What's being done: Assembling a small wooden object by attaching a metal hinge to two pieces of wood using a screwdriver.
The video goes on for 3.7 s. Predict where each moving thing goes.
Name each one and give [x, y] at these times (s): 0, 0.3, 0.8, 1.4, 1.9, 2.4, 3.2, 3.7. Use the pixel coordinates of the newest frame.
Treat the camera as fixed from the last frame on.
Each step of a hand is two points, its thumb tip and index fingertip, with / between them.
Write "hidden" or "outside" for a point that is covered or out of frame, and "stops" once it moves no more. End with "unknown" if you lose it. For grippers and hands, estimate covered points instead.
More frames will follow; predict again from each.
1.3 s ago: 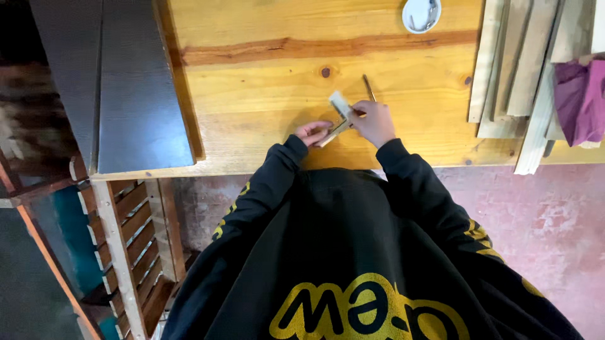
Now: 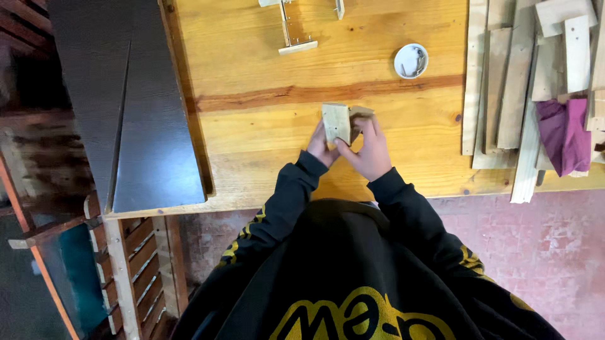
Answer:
hinged pair of small wooden pieces: [344, 123] [339, 120] [351, 76] [350, 40] [347, 34] [350, 40] [342, 29] [342, 29]
left hand: [337, 142]/[331, 121] [333, 122]/[328, 113] [340, 93]/[336, 86] [344, 76]/[345, 78] [324, 75]/[312, 53] [321, 67]/[309, 49] [297, 90]/[270, 65] [282, 205]/[282, 199]
right hand: [336, 139]/[353, 122] [329, 135]/[341, 120] [350, 80]/[366, 60] [357, 41]/[360, 34] [346, 40]/[356, 32] [356, 65]/[358, 47] [359, 67]/[372, 49] [372, 170]/[384, 162]

